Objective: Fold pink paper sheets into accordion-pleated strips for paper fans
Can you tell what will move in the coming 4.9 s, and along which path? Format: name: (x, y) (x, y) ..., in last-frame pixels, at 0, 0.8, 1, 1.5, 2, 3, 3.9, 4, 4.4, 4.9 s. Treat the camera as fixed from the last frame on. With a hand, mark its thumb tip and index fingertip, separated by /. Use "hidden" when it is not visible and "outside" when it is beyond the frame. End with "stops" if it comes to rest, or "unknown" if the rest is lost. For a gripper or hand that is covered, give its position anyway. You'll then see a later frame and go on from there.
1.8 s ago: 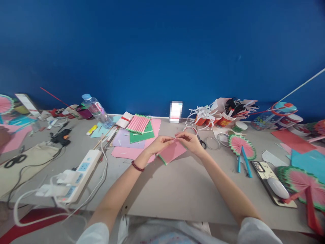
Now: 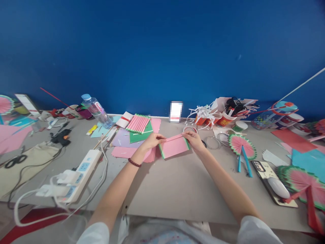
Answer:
pink paper sheet with green edges: (174, 147) (172, 148) (173, 149) (173, 149) (174, 144) (177, 140) (178, 144) (177, 144) (173, 148) (175, 149)
left hand: (169, 141)/(167, 140) (166, 142)/(165, 142) (166, 142)/(166, 143) (170, 142)/(170, 144) (173, 139)/(176, 138) (175, 140)/(178, 140) (168, 139)/(168, 136) (167, 140)/(168, 137) (164, 142)/(165, 141) (163, 142)/(168, 143)
right hand: (182, 133)/(183, 135) (180, 138)/(180, 138) (180, 138)/(180, 140) (180, 138)/(177, 135) (178, 139)/(176, 137) (179, 140)/(178, 140) (187, 129)/(188, 131) (187, 130)/(188, 132) (182, 137)/(182, 139) (183, 139)/(181, 139)

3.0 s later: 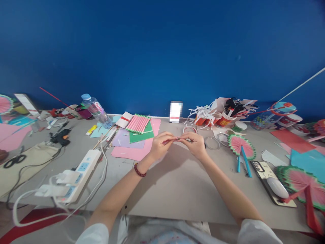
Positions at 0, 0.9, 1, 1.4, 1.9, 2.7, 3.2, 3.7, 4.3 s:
pink paper sheet with green edges: (176, 140) (177, 144) (177, 144) (173, 148) (174, 149) (174, 146) (174, 149) (174, 149) (172, 146)
left hand: (175, 140)/(178, 140) (168, 139)/(168, 136) (167, 140)/(167, 137) (164, 143)/(165, 141) (163, 142)/(168, 143) (171, 151)/(172, 145) (163, 142)/(163, 143) (163, 143)/(163, 144) (161, 138)/(162, 137)
right hand: (179, 140)/(178, 140) (187, 130)/(187, 131) (186, 130)/(187, 132) (182, 138)/(182, 139) (182, 139)/(180, 139) (178, 149)/(174, 141) (183, 141)/(180, 142) (183, 142)/(183, 142) (182, 139)/(182, 139)

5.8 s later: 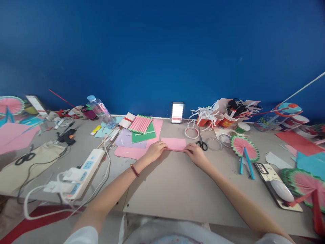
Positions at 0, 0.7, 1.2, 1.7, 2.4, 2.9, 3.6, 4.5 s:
left hand: (166, 147)/(168, 149) (165, 147)/(168, 149) (163, 147)/(165, 148) (162, 147)/(164, 149) (161, 148)/(162, 152) (166, 156)/(166, 147) (170, 159)/(169, 149) (166, 149)/(168, 148)
right hand: (185, 150)/(183, 151) (185, 148)/(183, 149) (186, 149)/(183, 150) (187, 150)/(184, 150) (187, 151)/(184, 153) (187, 155)/(181, 151) (182, 159)/(180, 150) (180, 154)/(179, 150)

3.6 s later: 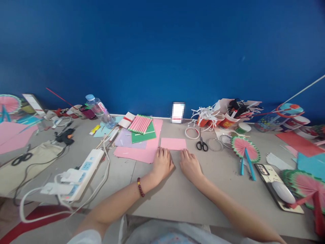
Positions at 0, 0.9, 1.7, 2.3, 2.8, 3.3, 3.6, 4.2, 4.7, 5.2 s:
pink paper sheet with green edges: (174, 144) (173, 144) (174, 144) (176, 145) (176, 147) (178, 151) stops
left hand: (170, 160)/(169, 149) (166, 150)/(169, 148) (163, 148)/(165, 150) (164, 144)/(165, 141) (170, 149)/(171, 143) (177, 156)/(178, 152) (178, 156)/(178, 154) (176, 155)/(179, 153) (174, 154)/(177, 148) (175, 154)/(177, 154)
right hand: (183, 160)/(180, 150) (181, 154)/(179, 150) (183, 149)/(182, 150) (187, 144)/(185, 145) (183, 147)/(179, 145) (182, 149)/(178, 147) (180, 150)/(177, 149) (179, 151)/(176, 147) (180, 154)/(177, 153) (179, 155)/(176, 154)

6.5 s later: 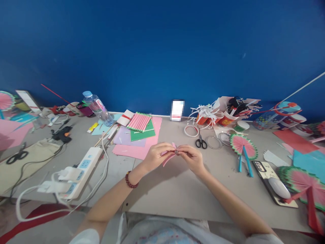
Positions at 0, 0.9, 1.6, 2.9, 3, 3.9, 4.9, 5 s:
pink paper sheet with green edges: (173, 152) (172, 156) (171, 160) (176, 153) (175, 154) (176, 156) stops
left hand: (173, 153)/(177, 151) (173, 153)/(176, 151) (174, 155)/(176, 155) (174, 153)/(177, 152) (174, 151)/(175, 151) (176, 152)/(174, 150) stops

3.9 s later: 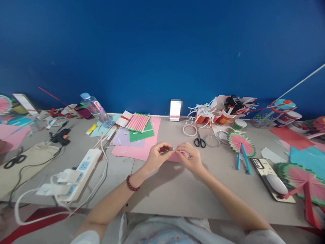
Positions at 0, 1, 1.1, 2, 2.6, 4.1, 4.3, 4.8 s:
pink paper sheet with green edges: (174, 156) (173, 158) (173, 157) (172, 157) (172, 155) (171, 154) (171, 154) (168, 151)
left hand: (174, 152)/(172, 149) (171, 147)/(169, 149) (173, 150)/(171, 149) (171, 147)/(168, 151) (168, 145)/(166, 147) (167, 145)/(165, 147) (167, 145)/(164, 147) (164, 142)/(162, 144)

